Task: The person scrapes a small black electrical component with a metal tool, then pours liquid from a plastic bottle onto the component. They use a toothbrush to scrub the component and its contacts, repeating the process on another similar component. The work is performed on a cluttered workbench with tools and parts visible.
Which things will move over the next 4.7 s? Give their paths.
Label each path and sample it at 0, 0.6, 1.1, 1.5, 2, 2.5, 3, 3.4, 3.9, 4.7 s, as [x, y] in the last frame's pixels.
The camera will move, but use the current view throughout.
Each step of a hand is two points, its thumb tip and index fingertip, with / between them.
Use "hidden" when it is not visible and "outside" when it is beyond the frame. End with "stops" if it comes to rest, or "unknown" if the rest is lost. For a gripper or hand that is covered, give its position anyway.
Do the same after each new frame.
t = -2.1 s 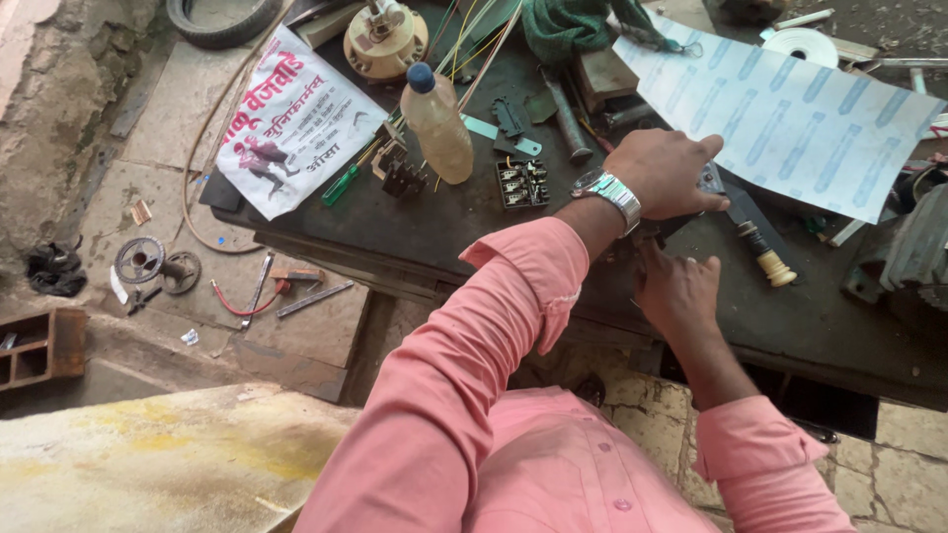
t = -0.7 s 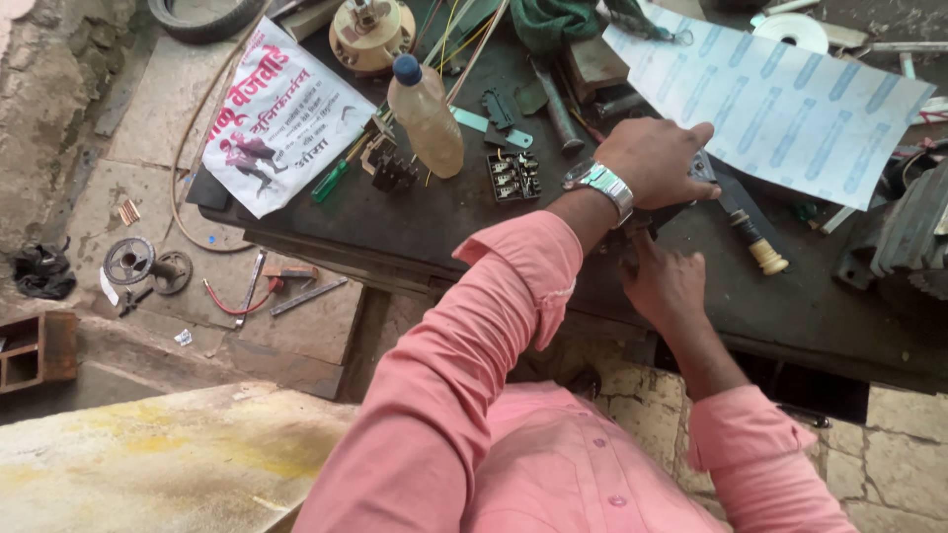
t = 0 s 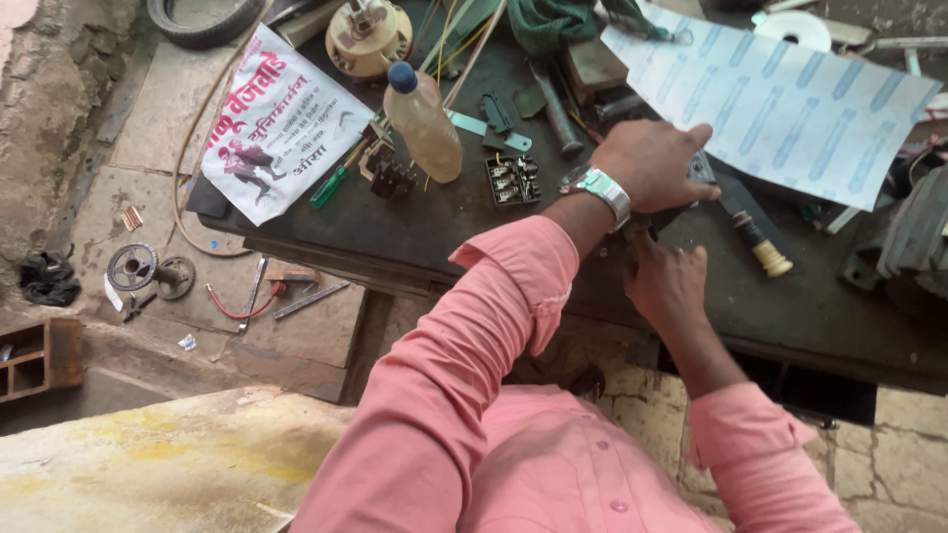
black metal switch box with contacts: [661, 198] [659, 197] [659, 199] [659, 200] [658, 198] [658, 198] [658, 197] [661, 196] [636, 206] [639, 200]
right hand: [627, 265]/[632, 235] [625, 265]/[633, 232] [619, 265]/[628, 234] [619, 267]/[630, 230] [618, 263]/[632, 226] [619, 265]/[632, 226] [619, 269]/[633, 232] [620, 270]/[634, 227] [607, 264]/[617, 240] [631, 286]/[631, 248]

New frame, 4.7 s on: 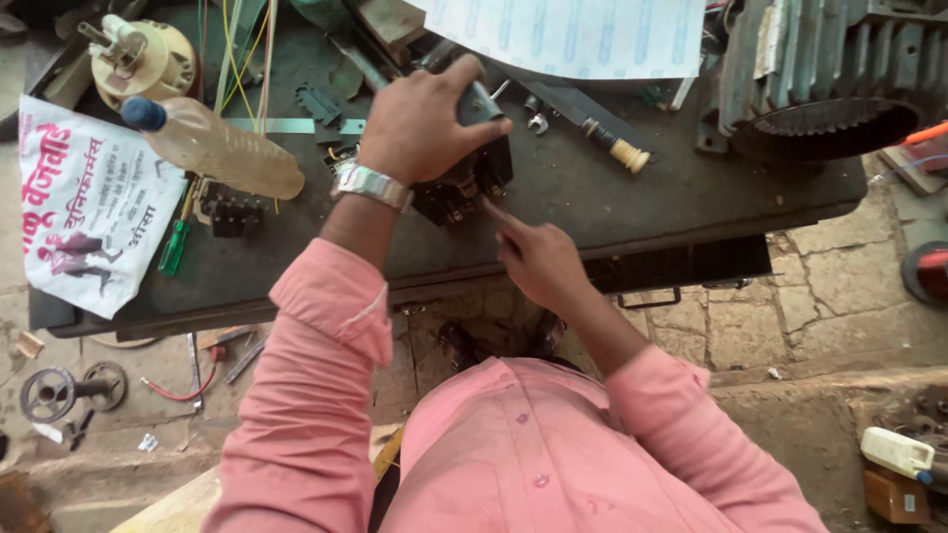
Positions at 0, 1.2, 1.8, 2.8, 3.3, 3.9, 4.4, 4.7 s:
black metal switch box with contacts: [462, 160] [453, 166] [467, 161] [472, 170] [472, 164] [472, 167] [306, 269] [385, 393]
flat metal file: [487, 206] [550, 246] [494, 193] [474, 217] [473, 212] [477, 217] [682, 275] [680, 276]
left hand: [505, 126]/[471, 80] [491, 127]/[457, 87] [517, 123]/[483, 75] [514, 137]/[480, 88] [521, 136]/[479, 93] [521, 140]/[478, 94] [282, 487]/[109, 373] outside
right hand: [500, 241]/[486, 204] [544, 241]/[542, 236] [499, 203]/[488, 195] [471, 227]/[475, 182] [476, 233]/[477, 184] [478, 227]/[476, 181] [675, 287]/[680, 255] [671, 281]/[677, 248]

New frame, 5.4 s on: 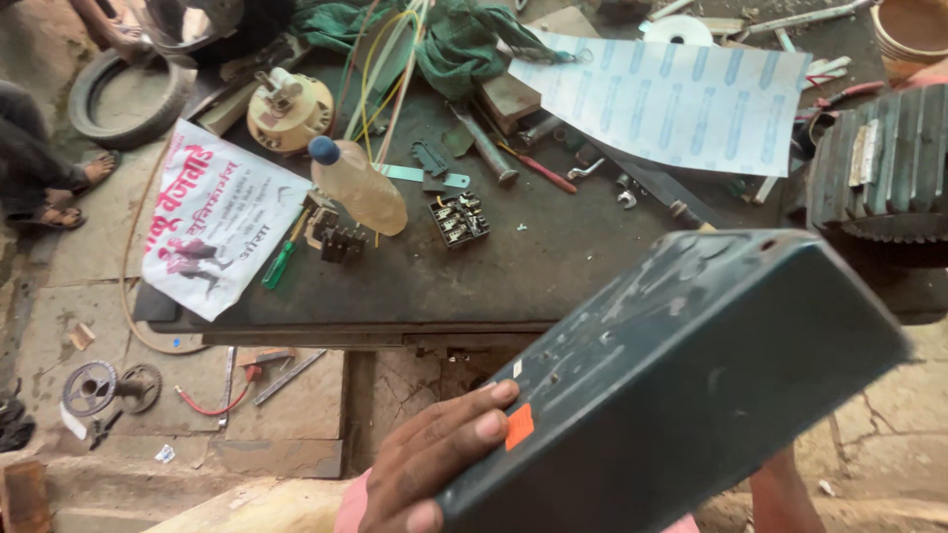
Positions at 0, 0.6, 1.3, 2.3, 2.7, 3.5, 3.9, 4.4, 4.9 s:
black metal switch box with contacts: [674, 385] [517, 288] [542, 210] [468, 191] stops
plastic bottle with blue cap: [360, 188] [360, 188] [360, 188] [401, 125] [598, 165] [644, 194] [632, 206] [631, 196] [591, 187]
black contact block with yellow wire: [458, 218] [458, 218] [458, 218] [458, 218] [458, 218] [445, 215] [440, 220] [403, 240] [400, 238]
left hand: [431, 502]/[500, 416] [453, 312]/[460, 312] [500, 284]/[488, 316] [403, 265]/[397, 247] [383, 209]/[376, 192] [445, 194]/[436, 205] [433, 207]/[426, 218] [370, 218]/[411, 212] [370, 207]/[413, 198]
right hand: [711, 379]/[726, 348] [608, 329]/[608, 298] [614, 202]/[619, 175] [372, 136]/[398, 86] [587, 161]/[605, 138] [605, 188]/[685, 145] [593, 208]/[659, 173] [592, 195]/[660, 163] [548, 191]/[613, 149]

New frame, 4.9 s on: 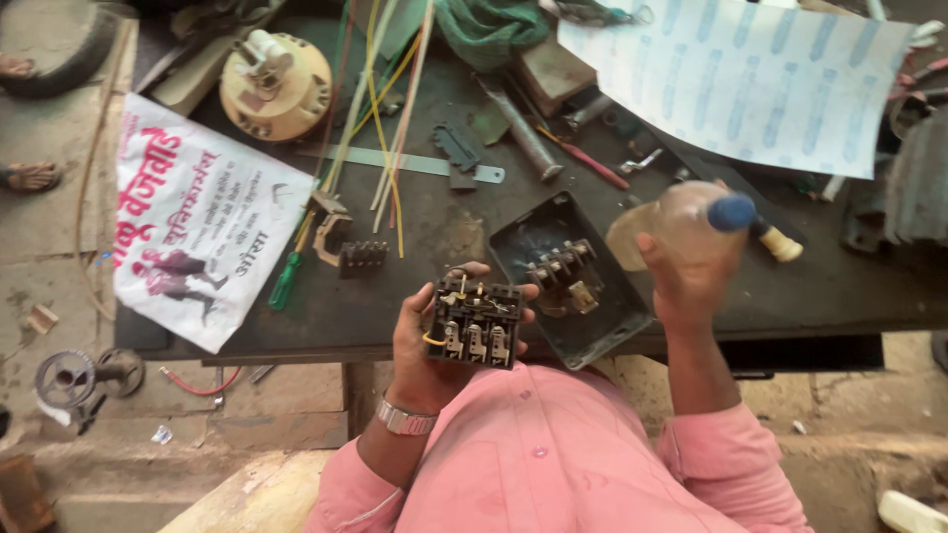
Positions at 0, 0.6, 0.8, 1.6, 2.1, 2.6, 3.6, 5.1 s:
plastic bottle with blue cap: [678, 228] [874, 140] [943, 133] [778, 225] [760, 204] [744, 206] [739, 197] [844, 184]
black contact block with yellow wire: [476, 321] [496, 316] [511, 314] [539, 311] [559, 322] [558, 321] [555, 314] [554, 324]
left hand: [430, 280]/[484, 265] [456, 304]/[487, 262] [472, 313]/[503, 255] [494, 339]/[524, 240] [494, 350]/[540, 227] [490, 348]/[541, 221] [493, 340]/[538, 215] [479, 355]/[540, 221]
right hand: [641, 245]/[721, 193] [803, 193]/[946, 98] [845, 195]/outside [733, 231]/[740, 229] [764, 246]/[710, 235] [754, 237]/[688, 235] [745, 251]/[637, 251] [885, 235]/[779, 221]

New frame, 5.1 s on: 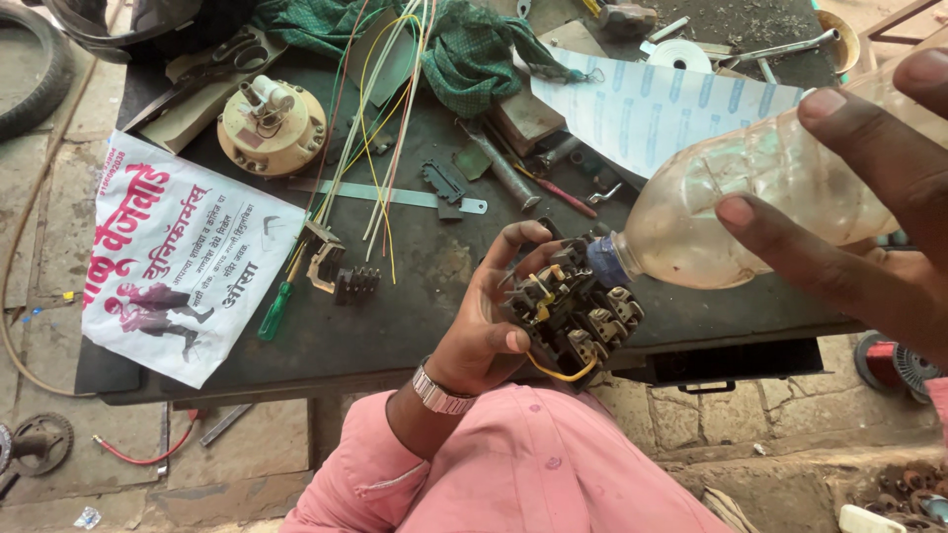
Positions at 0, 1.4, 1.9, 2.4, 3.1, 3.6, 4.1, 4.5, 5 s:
plastic bottle with blue cap: [778, 188] [803, 220] [781, 238] [790, 246] [792, 254] [783, 261] [791, 270] [782, 267] [781, 252]
black contact block with yellow wire: [573, 312] [555, 300] [554, 295] [555, 296] [560, 292] [572, 290] [568, 287] [566, 292] [563, 274]
left hand: [518, 339]/[545, 229] [493, 331]/[537, 219] [506, 326]/[540, 219] [500, 323]/[539, 217] [517, 324]/[550, 220] [525, 324]/[556, 221] [520, 319]/[557, 218] [516, 326]/[557, 222] [599, 337]/[566, 230]
right hand: [812, 222]/[750, 206] [832, 255]/[773, 236] [783, 269]/[743, 259] [768, 296]/[726, 277] [777, 293]/[731, 284] [767, 309]/[720, 296] [768, 302]/[722, 303] [767, 293]/[716, 296] [793, 278]/[751, 265]

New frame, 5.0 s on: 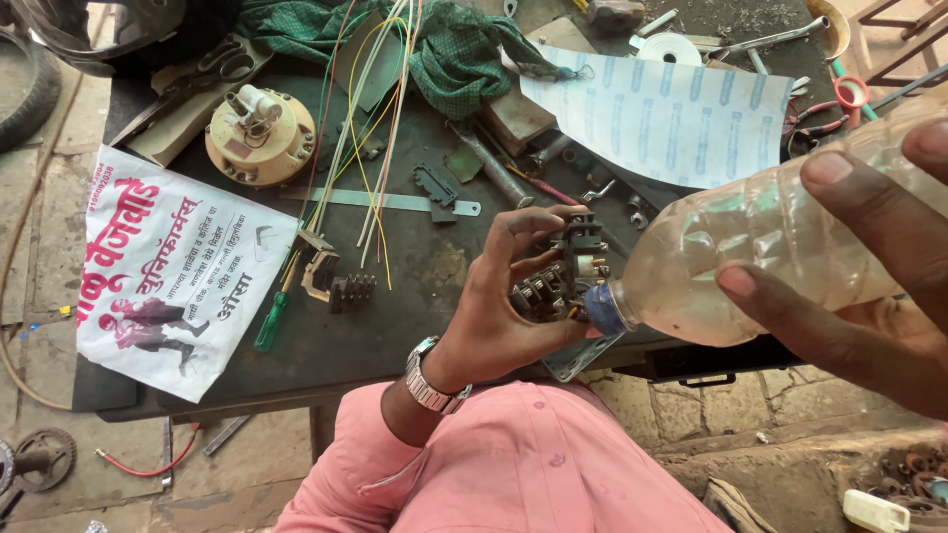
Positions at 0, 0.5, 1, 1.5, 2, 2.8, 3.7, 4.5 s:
plastic bottle with blue cap: [778, 240] [783, 241] [786, 243] [792, 244] [800, 240] [806, 225] [814, 223] [803, 260]
black contact block with yellow wire: [560, 269] [565, 271] [574, 278] [573, 286] [582, 295] [587, 314] [589, 323] [593, 322]
left hand: [597, 332]/[561, 225] [599, 336]/[556, 227] [601, 350]/[561, 236] [609, 352]/[572, 245] [609, 363]/[575, 257] [609, 376]/[582, 268] [608, 382]/[589, 267] [608, 379]/[596, 263]
right hand: [790, 265]/[748, 254] [796, 274]/[748, 257] [789, 287]/[744, 264] [804, 263]/[739, 252] [839, 235]/[773, 220] [819, 258]/[778, 226] [837, 247]/[776, 210] [793, 296]/[769, 238]

